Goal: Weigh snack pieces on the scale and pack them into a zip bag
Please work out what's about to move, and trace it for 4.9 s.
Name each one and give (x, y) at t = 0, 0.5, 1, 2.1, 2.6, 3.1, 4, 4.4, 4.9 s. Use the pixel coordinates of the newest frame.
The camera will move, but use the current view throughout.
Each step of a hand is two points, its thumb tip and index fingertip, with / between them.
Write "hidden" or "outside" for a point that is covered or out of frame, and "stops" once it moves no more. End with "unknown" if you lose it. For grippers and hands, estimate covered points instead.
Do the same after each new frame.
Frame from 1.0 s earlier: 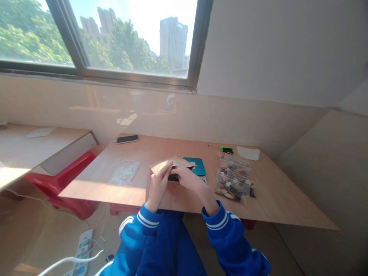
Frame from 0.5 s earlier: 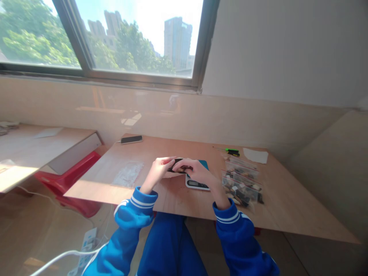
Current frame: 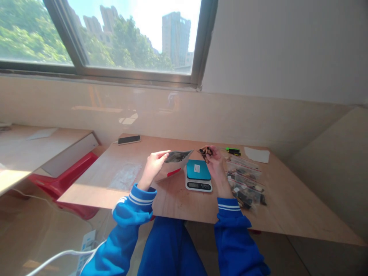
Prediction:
brown paper snack pouch: (173, 164) (173, 163) (174, 163) (175, 174) (173, 177) (170, 173) (170, 166) stops
handful of brown snack pieces: (205, 153) (198, 167) stops
handful of dark snack pieces: hidden hidden hidden hidden hidden hidden (207, 160) (202, 163) (201, 166)
left hand: (170, 154)/(172, 151) (169, 153)/(170, 151) (168, 154)/(170, 151) (175, 192)/(177, 180) (175, 196)/(180, 183) (167, 177)/(170, 170) (162, 164)/(163, 159) stops
right hand: (204, 156)/(205, 148) (199, 170)/(195, 160) (207, 171)/(207, 162) (165, 195)/(162, 187) (167, 196)/(161, 189) unknown

